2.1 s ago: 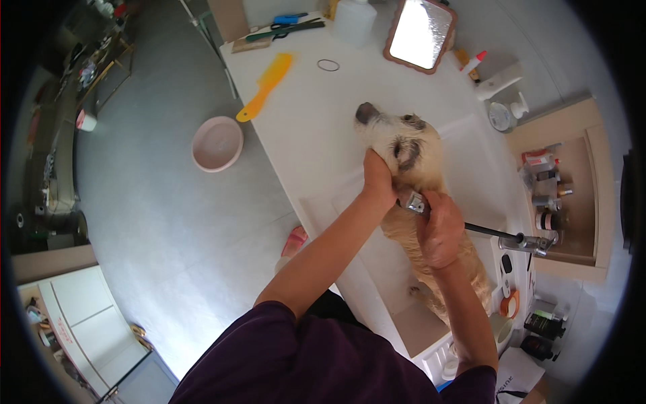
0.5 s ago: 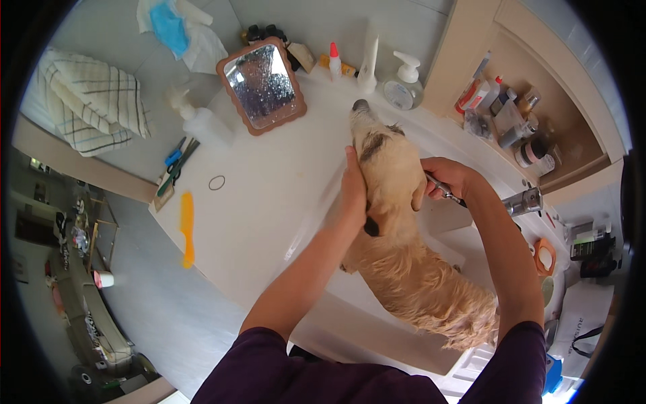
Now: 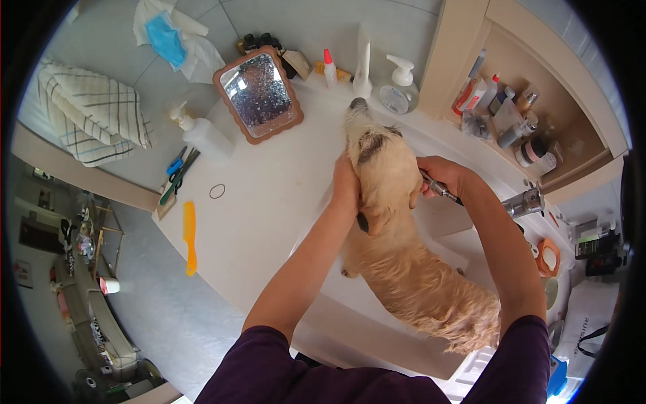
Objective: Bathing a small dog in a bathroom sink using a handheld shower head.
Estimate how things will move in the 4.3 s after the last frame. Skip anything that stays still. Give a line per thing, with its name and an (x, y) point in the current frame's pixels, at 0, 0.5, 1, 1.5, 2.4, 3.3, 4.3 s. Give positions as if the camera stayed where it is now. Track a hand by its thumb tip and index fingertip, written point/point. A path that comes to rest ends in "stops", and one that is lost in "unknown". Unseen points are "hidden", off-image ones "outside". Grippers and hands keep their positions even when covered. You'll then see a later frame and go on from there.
chrome handheld shower head: (428, 180) (427, 167) (430, 166) (423, 166) (402, 162) (382, 145) (425, 181)
small wet tan dog: (402, 250) (402, 249) (399, 250) (397, 256) (397, 256) (392, 257) (397, 269)
left hand: (359, 146)/(374, 145) (356, 136)/(378, 139) (384, 148)/(403, 151) (389, 166)/(401, 162) (344, 162)/(367, 159) (307, 154)/(342, 146) (333, 152)/(375, 150)
right hand: (406, 161)/(405, 177) (407, 149)/(408, 164) (415, 151)/(419, 169) (417, 158)/(425, 176) (409, 160)/(418, 176) (387, 146)/(394, 163) (413, 172)/(415, 178)

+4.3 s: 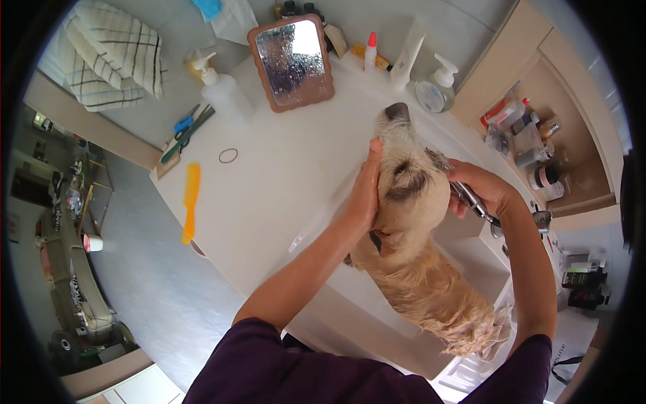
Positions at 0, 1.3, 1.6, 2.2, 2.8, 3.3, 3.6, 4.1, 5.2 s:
chrome handheld shower head: (451, 182) (418, 233) (420, 231) (416, 204) (411, 202) (393, 183) (395, 180) (387, 192) (390, 218)
small wet tan dog: (414, 265) (413, 265) (417, 269) (408, 263) (398, 258) (390, 254) (392, 256) (385, 260) (395, 270)
left hand: (373, 134)/(408, 141) (381, 228)/(370, 219) (397, 221)/(411, 199) (383, 210)/(386, 199) (349, 181)/(343, 164) (351, 188)/(350, 182) (363, 183)/(365, 181) (354, 225)/(340, 218) (369, 267)/(354, 235)
right hand: (442, 171)/(441, 178) (423, 244)/(430, 224) (421, 242)/(429, 220) (415, 221)/(429, 198) (411, 218)/(424, 197) (395, 200)/(408, 178) (396, 192)/(411, 173) (388, 208)/(398, 187) (389, 233)/(397, 210)

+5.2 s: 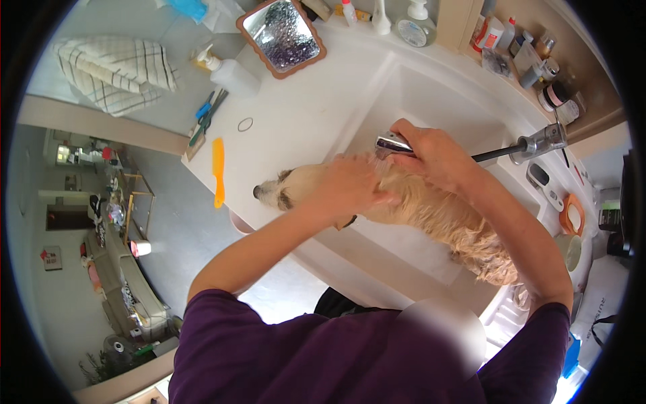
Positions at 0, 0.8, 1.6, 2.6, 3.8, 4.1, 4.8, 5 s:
chrome handheld shower head: (393, 144) (405, 169) (411, 159) (422, 190) (396, 186) (393, 178) (394, 153) (395, 150)
small wet tan dog: (414, 202) (394, 209) (386, 197) (425, 204) (400, 192) (405, 193) (409, 196) (402, 195)
left hand: (387, 201)/(369, 171) (379, 177)/(386, 156) (262, 164)/(281, 176) (364, 192)/(370, 189) (288, 147)/(315, 143) (334, 162)/(353, 148) (372, 155)/(370, 149) (354, 141)/(349, 137)
right hand: (395, 159)/(399, 137) (405, 182)/(403, 156) (406, 173)/(410, 148) (419, 202)/(416, 178) (400, 196)/(390, 174) (394, 187)/(387, 168) (394, 161)/(393, 140) (391, 160)/(393, 137)

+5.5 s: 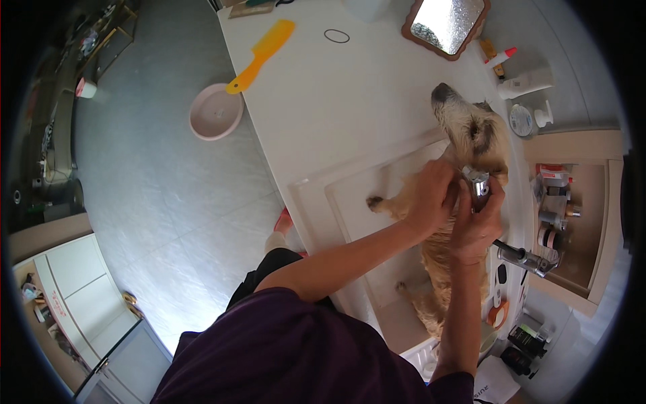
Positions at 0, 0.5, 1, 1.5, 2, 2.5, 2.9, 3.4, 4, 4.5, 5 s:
chrome handheld shower head: (477, 186) (482, 194) (472, 201) (461, 202) (463, 206) (467, 203) (463, 210) (461, 214) (442, 209) (455, 215) (492, 217)
small wet tan dog: (444, 230) (449, 230) (447, 231) (445, 223) (445, 225) (449, 224) (448, 227) (449, 229) (440, 227) (449, 231) (463, 232)
left hand: (450, 176)/(450, 166) (449, 188)/(453, 175) (443, 187)/(441, 178) (427, 177)/(429, 184) (440, 171)/(445, 173) (439, 173)/(441, 173) (436, 163)/(436, 162) (435, 193)/(431, 172) (424, 184)/(421, 180) (420, 177)/(425, 181) (448, 221)/(450, 205)
right hand: (464, 186)/(488, 176) (473, 198)/(493, 185) (466, 208)/(482, 190) (456, 209)/(467, 192) (458, 213)/(470, 195) (462, 211)/(474, 192) (460, 217)/(470, 198) (460, 224)/(470, 202) (449, 220)/(457, 200) (456, 225)/(465, 203) (483, 224)/(499, 209)

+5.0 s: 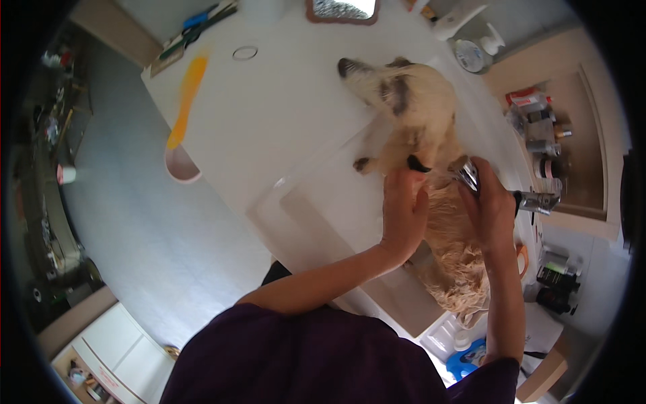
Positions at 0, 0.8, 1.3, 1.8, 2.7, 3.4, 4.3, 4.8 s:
chrome handheld shower head: (466, 173) (472, 121) (459, 127) (465, 119) (444, 126) (447, 129) stops
small wet tan dog: (442, 197) (421, 183) (416, 196) (406, 188) (376, 203) (366, 205) (362, 213) (357, 222)
left hand: (423, 191)/(418, 173) (420, 129)/(410, 123) (440, 178)/(424, 172) (411, 117)/(398, 112) (382, 146)/(371, 142) (372, 160)/(364, 155) (377, 171)/(367, 165) (379, 173)/(361, 174)
right hand: (459, 183)/(471, 162) (469, 132)/(465, 133) (457, 136)/(453, 141) (463, 128)/(457, 135) (436, 138)/(439, 150) (444, 140)/(443, 156) (443, 140)/(443, 154) (444, 144)/(440, 151)

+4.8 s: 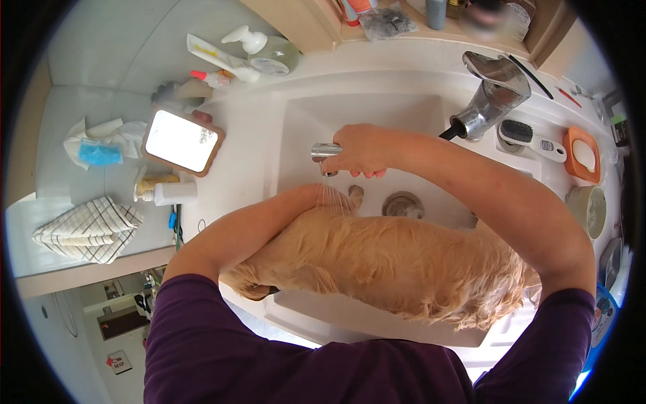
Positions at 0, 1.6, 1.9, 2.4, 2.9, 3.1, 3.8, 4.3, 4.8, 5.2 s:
chrome handheld shower head: (326, 153) (307, 138) (313, 148) (342, 137) (357, 156) (353, 156) (305, 164) (284, 206) (339, 233) (343, 218)
small wet tan dog: (373, 259) (367, 261) (364, 257) (364, 256) (351, 248) (352, 253) (358, 252) (353, 258) (356, 275) (356, 275)
left hand: (358, 206)/(350, 216) (335, 165)/(331, 169) (321, 189)/(327, 196) (335, 185)/(337, 189) (325, 167)/(332, 158) (324, 166)/(333, 158) (328, 167)/(336, 176) (307, 213)/(316, 218) (332, 255)/(346, 222) (354, 223)/(345, 214)
right hand: (328, 170)/(347, 166) (303, 160)/(328, 154) (308, 165)/(333, 162) (331, 146)/(356, 156) (335, 150)/(356, 163) (332, 154)/(352, 168) (300, 188)/(327, 172) (289, 223)/(300, 192) (344, 257)/(353, 223) (359, 240)/(354, 217)

